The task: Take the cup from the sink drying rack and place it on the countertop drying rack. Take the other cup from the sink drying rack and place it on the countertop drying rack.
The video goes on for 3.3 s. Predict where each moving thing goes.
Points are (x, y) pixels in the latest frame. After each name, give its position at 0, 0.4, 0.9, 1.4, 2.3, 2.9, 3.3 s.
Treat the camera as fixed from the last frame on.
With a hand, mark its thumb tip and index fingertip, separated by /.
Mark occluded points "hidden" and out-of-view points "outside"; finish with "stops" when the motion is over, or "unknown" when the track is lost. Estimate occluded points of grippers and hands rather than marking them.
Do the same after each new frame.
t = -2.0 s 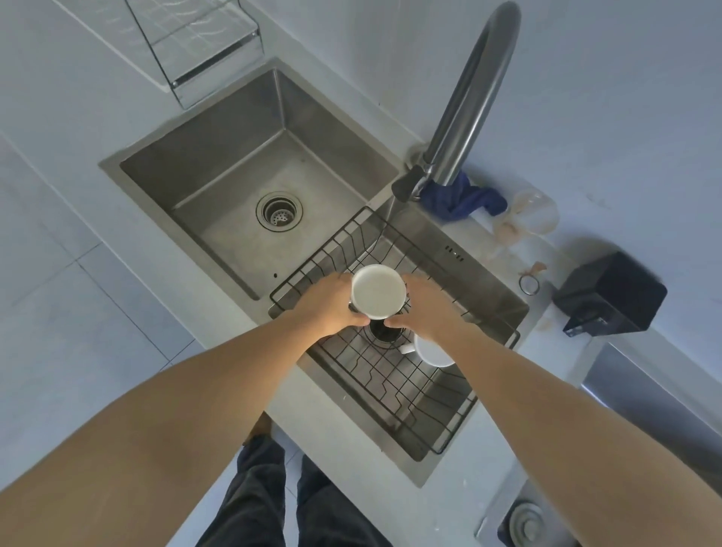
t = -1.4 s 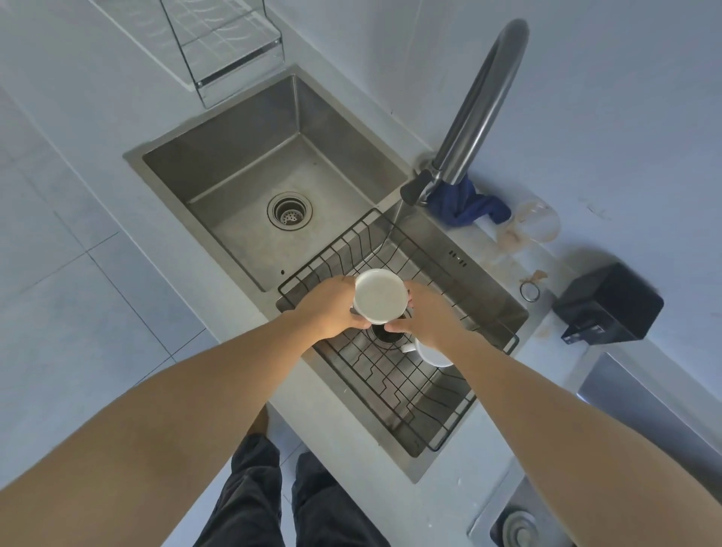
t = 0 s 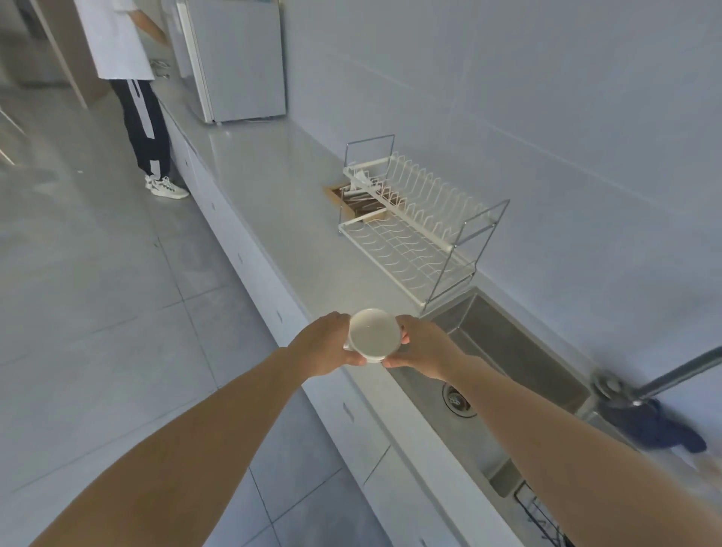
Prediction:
cream-white cup: (375, 335) (352, 285) (360, 242) (376, 232) (389, 229) stops
left hand: (365, 359)/(353, 327) (342, 304)/(333, 280) (350, 252)/(347, 236) (364, 237)/(368, 224) (374, 233)/(382, 221) (373, 246)/(386, 226) (394, 307)/(420, 284)
right hand: (383, 366)/(388, 330) (358, 309)/(365, 281) (362, 257)/(370, 240) (373, 242)/(384, 228) (385, 239)/(398, 227) (388, 260)/(412, 257) (404, 326)/(434, 321)

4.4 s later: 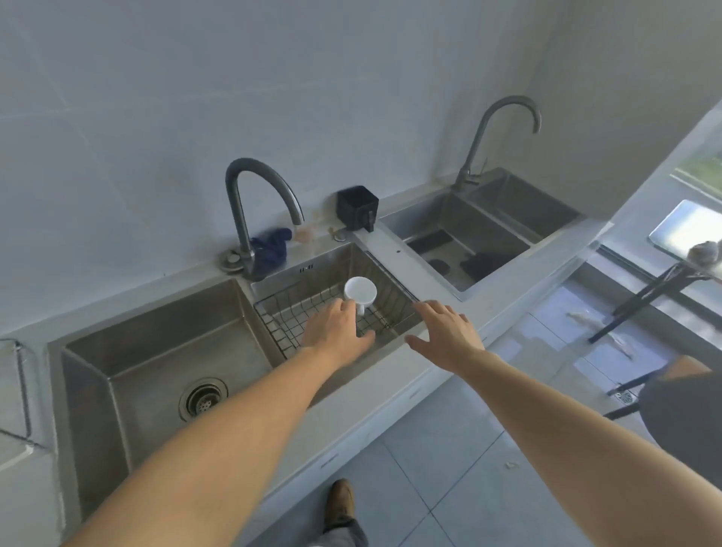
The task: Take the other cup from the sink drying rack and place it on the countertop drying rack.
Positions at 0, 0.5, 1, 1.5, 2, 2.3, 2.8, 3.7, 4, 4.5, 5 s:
smaller white cup: (360, 293) (360, 293) (360, 293) (360, 292) (360, 292) (360, 291) (332, 296) outside outside outside outside
left hand: (374, 330)/(354, 312) (368, 292)/(346, 280) (375, 296)/(353, 299) (375, 304)/(349, 301) (374, 301)/(349, 296) (374, 300)/(349, 296) (350, 307)/(317, 302) outside outside outside outside
right hand: (405, 336)/(414, 301) (388, 295)/(387, 268) (385, 287)/(370, 263) (380, 294)/(355, 276) (378, 296)/(355, 278) (377, 296)/(355, 277) (356, 299)/(327, 281) outside outside outside outside

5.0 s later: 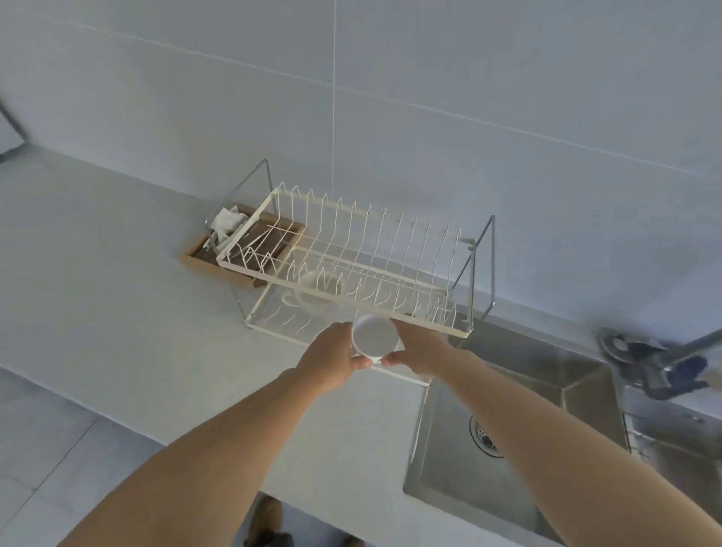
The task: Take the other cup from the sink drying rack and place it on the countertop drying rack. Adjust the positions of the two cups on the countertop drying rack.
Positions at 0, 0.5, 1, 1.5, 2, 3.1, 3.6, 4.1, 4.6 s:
smaller white cup: (375, 336) (380, 317) (383, 312) (376, 311) stops
left hand: (370, 359)/(360, 332) (371, 338)/(378, 302) (376, 332)/(371, 307) (323, 328)/(315, 321) (281, 302)/(273, 307) (307, 319)/(297, 330) (312, 319)/(305, 325) (313, 318)/(305, 326) (309, 324)/(295, 330)
right hand: (378, 360)/(383, 322) (386, 341)/(393, 312) (387, 333)/(390, 312) (371, 345)/(390, 334) (349, 327)/(361, 339) (372, 340)/(364, 353) (371, 337)/(367, 350) (369, 337)/(365, 349) (366, 350)/(377, 353)

